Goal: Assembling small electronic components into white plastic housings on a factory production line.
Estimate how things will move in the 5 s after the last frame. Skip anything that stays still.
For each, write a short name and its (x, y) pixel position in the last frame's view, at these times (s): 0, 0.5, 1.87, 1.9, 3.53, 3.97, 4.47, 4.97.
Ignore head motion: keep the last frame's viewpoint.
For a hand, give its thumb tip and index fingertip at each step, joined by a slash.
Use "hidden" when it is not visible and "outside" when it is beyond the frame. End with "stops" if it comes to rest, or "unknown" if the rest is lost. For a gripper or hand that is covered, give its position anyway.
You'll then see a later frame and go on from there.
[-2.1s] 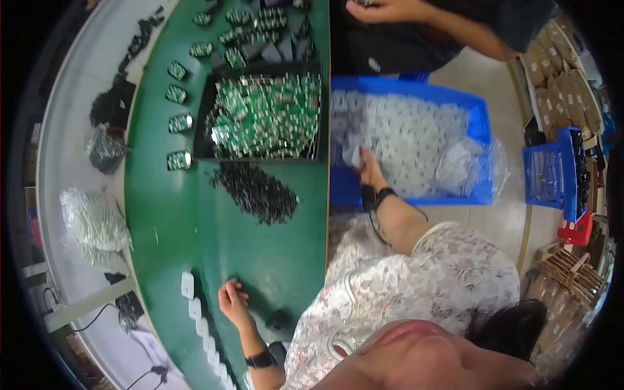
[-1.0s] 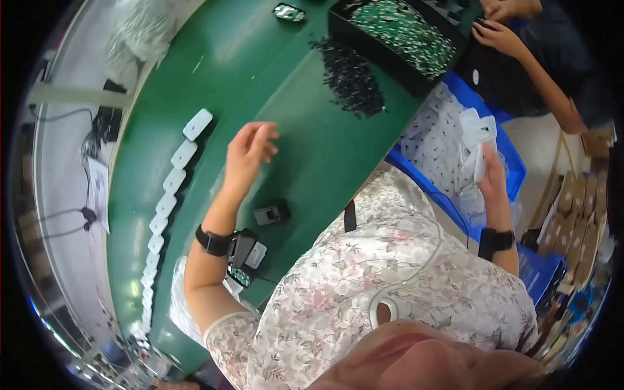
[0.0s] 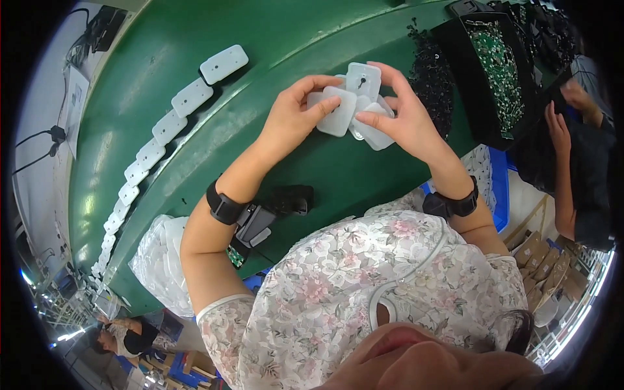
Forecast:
bunch of white plastic covers: (355, 105) (343, 121) (340, 156) stops
black housing with circuit board: outside outside outside outside hidden (387, 33) (339, 79) (336, 81)
white plastic cover: hidden hidden hidden hidden (350, 96) (354, 97) (318, 81) (335, 89)
left hand: (338, 99)/(340, 83) (314, 105)/(317, 94) (225, 277)/(223, 276) (219, 293)/(220, 292) (333, 104)/(339, 80) (336, 106)/(354, 79) (303, 92)/(317, 57) (289, 101)/(324, 77)
right hand: (360, 117)/(368, 71) (361, 110)/(362, 80) (357, 68)/(353, 58) (346, 71)/(342, 62) outside (385, 36)/(392, 18) (353, 84)/(348, 59) (353, 93)/(342, 71)

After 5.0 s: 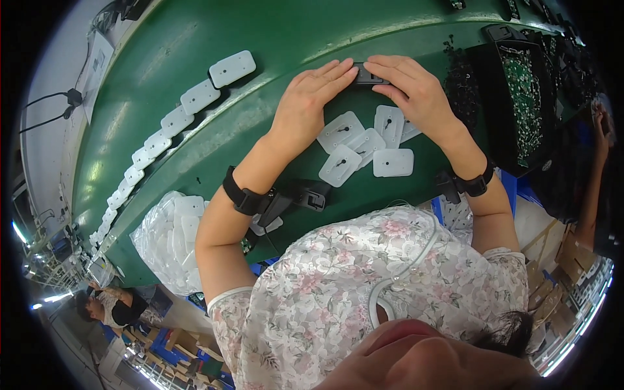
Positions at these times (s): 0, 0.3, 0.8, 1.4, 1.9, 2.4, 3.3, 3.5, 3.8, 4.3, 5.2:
black housing with circuit board: (367, 73) (365, 77) (353, 51) (325, 40) (285, 57) (283, 60) hidden hidden hidden (240, 87) (240, 87)
white plastic cover: (365, 82) (366, 87) (356, 59) (322, 35) (285, 50) (281, 54) (246, 74) (233, 82) stops
black unit with white cover: (232, 69) (232, 69) (232, 69) (232, 69) (232, 69) (211, 80) (190, 140) (212, 161) (234, 153) (161, 120) (201, 66)
left hand: (319, 91)/(354, 69) (330, 100)/(356, 75) (345, 68)/(340, 46) (311, 44)/(316, 41) (236, 89)/(218, 51) (226, 85)/(212, 62) (242, 101)/(213, 65) (264, 118)/(231, 79) (275, 120)/(245, 83) (163, 104)/(156, 97) (188, 62)/(187, 58)
right hand: (381, 86)/(371, 64) (381, 91)/(370, 70) (367, 58)/(357, 38) (334, 20)/(325, 12) (268, 47)/(266, 40) (258, 52)/(257, 45) (273, 109)/(231, 82) (281, 112)/(249, 62) (288, 98)/(261, 72) (283, 40)/(268, 14) (336, 56)/(326, 58)

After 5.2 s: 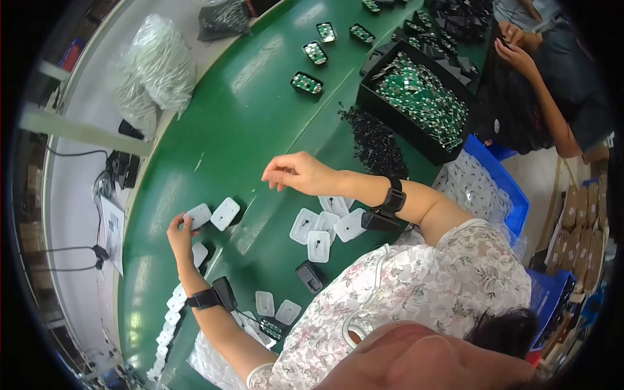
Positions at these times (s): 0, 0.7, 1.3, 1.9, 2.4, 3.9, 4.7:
black unit with white cover: (197, 216) (204, 219) (208, 228) (207, 237) (200, 252) stops
black housing with circuit board: (271, 330) (271, 330) (271, 330) (271, 330) (271, 330) (262, 274) (310, 170)
left hand: (188, 216)/(186, 212) (197, 215)/(195, 214) (202, 227)/(200, 223) (199, 237)/(198, 232) (190, 246)/(183, 232) (273, 280)/(256, 275) (302, 234)/(289, 213)
right hand: (268, 177)/(266, 181) (286, 169)/(282, 175) (290, 166)/(287, 173) (294, 162)/(290, 168) (304, 146)/(298, 148) (285, 236)/(270, 227) (322, 168)/(298, 160)

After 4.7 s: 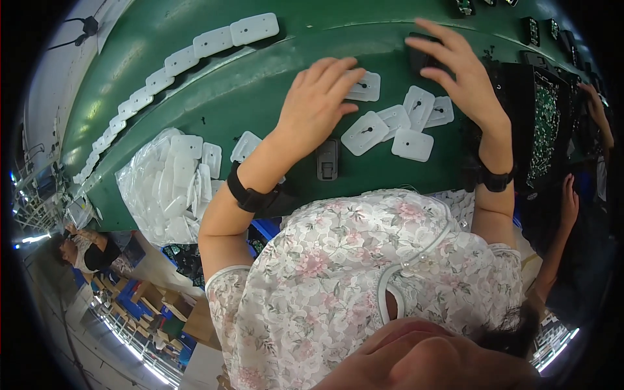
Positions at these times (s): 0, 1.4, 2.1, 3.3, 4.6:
black housing with circuit board: (425, 55) (380, 83) (354, 42) (304, 23) (268, 33)
white plastic cover: (363, 86) (371, 96) (360, 50) (298, 16) (265, 27)
black housing with circuit board: (465, 6) (465, 6) (465, 6) (465, 6) (415, 14)
black plastic housing: (328, 159) (328, 159) (328, 159) (328, 159) (327, 145)
left hand: (346, 100)/(357, 69) (342, 111)/(362, 80) (348, 57)/(345, 54) (315, 82)/(315, 74) (333, 155)/(327, 114)
right hand: (430, 63)/(419, 34) (384, 98)/(374, 71) (366, 50)/(359, 17) (298, 7)/(288, 6) (411, 1)/outside

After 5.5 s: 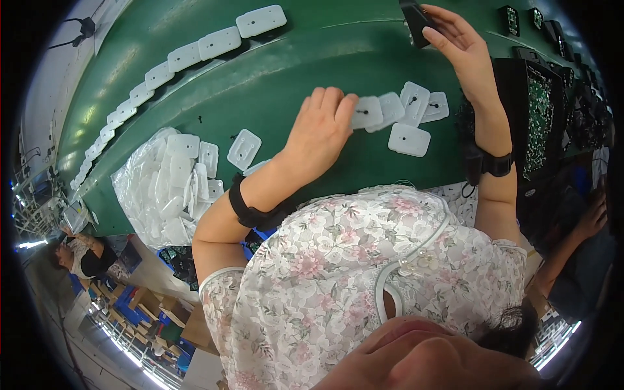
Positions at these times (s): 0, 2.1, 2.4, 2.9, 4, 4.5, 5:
black housing with circuit board: (416, 22) (329, 52) (327, 58) (333, 38) (296, 20) (275, 19) (275, 19)
white plastic cover: (363, 113) (327, 61) (326, 64) (338, 49) (293, 12) (274, 11) (274, 11)
white plastic cover: (387, 109) (387, 109) (387, 109) (387, 109) (387, 109) (386, 78) (361, 78)
left hand: (344, 128)/(354, 99) (296, 82)/(321, 49) (310, 78)/(324, 41) (315, 54)/(315, 27) (355, 87)/(347, 72) (377, 97)/(379, 63) (311, 169)/(306, 130)
right hand: (430, 33)/(427, 10) (351, 61)/(329, 40) (354, 64)/(329, 46) (346, 29)/(334, 14) (292, 2)/outside outside (372, 92)/(361, 63)

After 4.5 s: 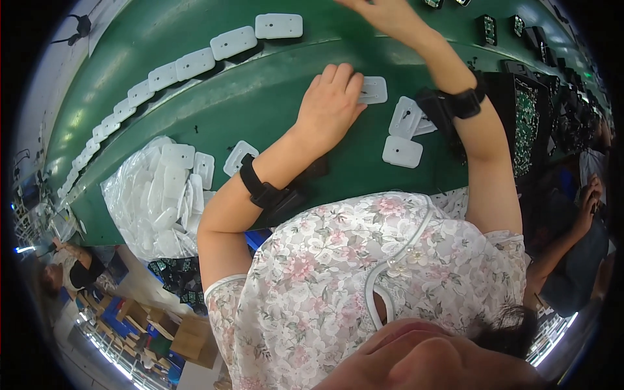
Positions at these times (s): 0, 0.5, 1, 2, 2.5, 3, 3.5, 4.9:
white plastic cover: (370, 90) (346, 91) (334, 77) (320, 90) (332, 84) (347, 84) stops
black plastic housing: (314, 168) (307, 165) (340, 106) (403, 38) (404, 31) (410, 36) stops
left hand: (361, 108)/(363, 75) (300, 177)/(295, 140) (337, 115)/(326, 90) (311, 83)/(315, 72) (323, 90)/(321, 76) (328, 91)/(325, 70) unknown
right hand: outside (357, 103)/(347, 76) (356, 114)/(337, 79) (420, 43)/(395, 19) (408, 37)/(405, 16) (409, 37)/(406, 18) stops

